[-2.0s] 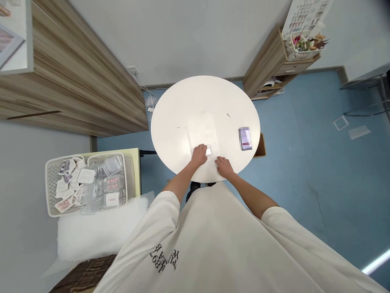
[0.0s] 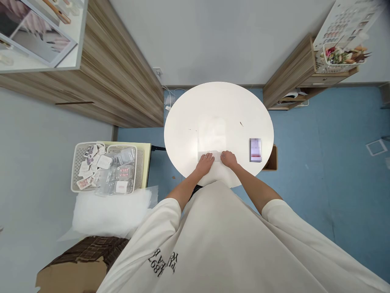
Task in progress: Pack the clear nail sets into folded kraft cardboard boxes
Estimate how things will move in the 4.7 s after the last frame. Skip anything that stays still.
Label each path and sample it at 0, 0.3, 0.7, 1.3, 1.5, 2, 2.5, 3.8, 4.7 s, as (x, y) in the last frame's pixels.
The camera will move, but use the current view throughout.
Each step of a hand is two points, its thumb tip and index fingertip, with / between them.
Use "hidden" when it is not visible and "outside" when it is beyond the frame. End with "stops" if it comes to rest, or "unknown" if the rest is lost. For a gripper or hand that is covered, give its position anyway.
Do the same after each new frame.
translucent bubble wrap sheet: (213, 142) (212, 142) (212, 143) (211, 149) (211, 146) (211, 143) (211, 145) (211, 150) (211, 150)
left hand: (209, 164)/(215, 159) (208, 161)/(214, 156) (210, 164)/(213, 158) (211, 171)/(212, 168) (211, 162)/(212, 162) (209, 163)/(213, 153) (210, 168)/(213, 158) (209, 171)/(216, 162) (211, 171)/(217, 161)
right hand: (222, 156)/(223, 158) (223, 156)/(223, 151) (219, 165)/(216, 158) (218, 170)/(216, 167) (217, 162)/(215, 161) (216, 155)/(215, 153) (215, 168)/(214, 159) (227, 161)/(229, 157) (222, 164)/(226, 160)

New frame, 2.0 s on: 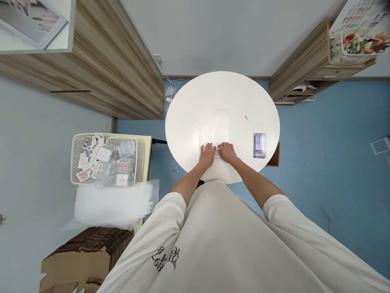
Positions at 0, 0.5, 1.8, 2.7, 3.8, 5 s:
translucent bubble wrap sheet: (214, 137) (214, 139) (214, 144) (214, 145) (208, 145) (215, 144)
left hand: (212, 158)/(216, 147) (212, 163)/(215, 152) (211, 166)/(219, 157) (213, 166)/(220, 156) (201, 157)/(198, 156) (213, 157)/(216, 156)
right hand: (219, 150)/(218, 147) (218, 163)/(216, 154) (230, 156)/(232, 152) (225, 159)/(229, 155) (214, 159)/(215, 151) (221, 163)/(216, 153)

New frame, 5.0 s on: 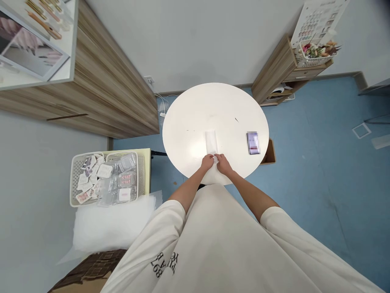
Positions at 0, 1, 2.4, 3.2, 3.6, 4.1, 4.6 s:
translucent bubble wrap sheet: (211, 146) (212, 154) (210, 150) (207, 151) (209, 150) (203, 149) (179, 143)
left hand: (212, 159)/(214, 158) (212, 171)/(214, 164) (209, 163)/(209, 154) (209, 166)/(211, 156) (207, 168)/(211, 156) (201, 165)/(205, 153) (178, 159)/(181, 147)
right hand: (220, 164)/(214, 155) (218, 170)/(215, 167) (218, 160)/(212, 152) (211, 148)/(209, 147) (213, 149)/(216, 146) (208, 150)/(207, 150) (180, 147)/(182, 146)

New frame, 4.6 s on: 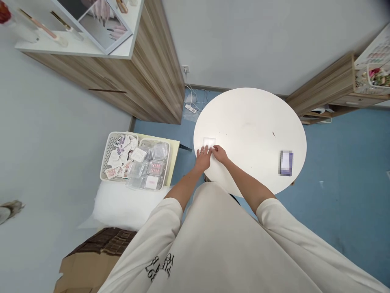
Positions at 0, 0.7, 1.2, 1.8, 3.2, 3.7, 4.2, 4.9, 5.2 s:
kraft cardboard folding box: (87, 273) (87, 273) (87, 273) (87, 273) (100, 264) (88, 280) (87, 268) (224, 181) (251, 175)
left hand: (207, 160)/(212, 148) (217, 165)/(220, 154) (241, 200)/(242, 187) (200, 236)/(195, 222) outside outside outside (227, 229)/(218, 210) (249, 206)/(244, 190)
right hand: (212, 149)/(213, 147) (236, 161)/(234, 158) (256, 189)/(251, 185) (206, 216)/(202, 211) (123, 282)/(123, 278) (109, 291)/(97, 292) outside (248, 204)/(238, 193) (270, 195)/(262, 183)

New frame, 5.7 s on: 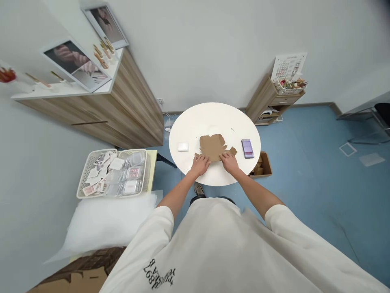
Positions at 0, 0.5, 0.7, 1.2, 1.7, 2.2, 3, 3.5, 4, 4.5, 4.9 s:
kraft cardboard folding box: (213, 148) (211, 143) (211, 142) (212, 138) stops
left hand: (210, 162)/(210, 157) (206, 162)/(205, 158) (206, 161)/(206, 156) (208, 157)/(208, 153) (212, 156)/(213, 153) (212, 156)/(213, 148) (210, 157)/(213, 153) (204, 157)/(204, 149) (204, 156)/(203, 151) (208, 155)/(207, 147) (208, 157)/(208, 152)
right hand: (224, 160)/(219, 156) (219, 163)/(216, 160) (219, 161)/(216, 159) (219, 156)/(217, 155) (222, 143)/(221, 143) (224, 140)/(222, 139) (216, 154)/(217, 144) stops

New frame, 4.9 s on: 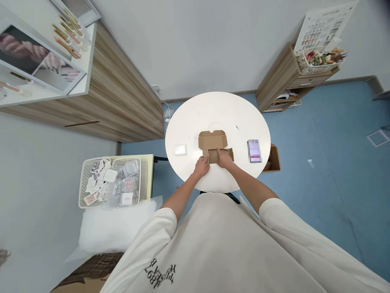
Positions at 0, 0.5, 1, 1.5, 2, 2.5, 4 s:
right hand: (217, 162)/(219, 148) (217, 164)/(218, 148) (217, 163)/(218, 147) (217, 162)/(218, 148) (235, 166)/(235, 157) unknown

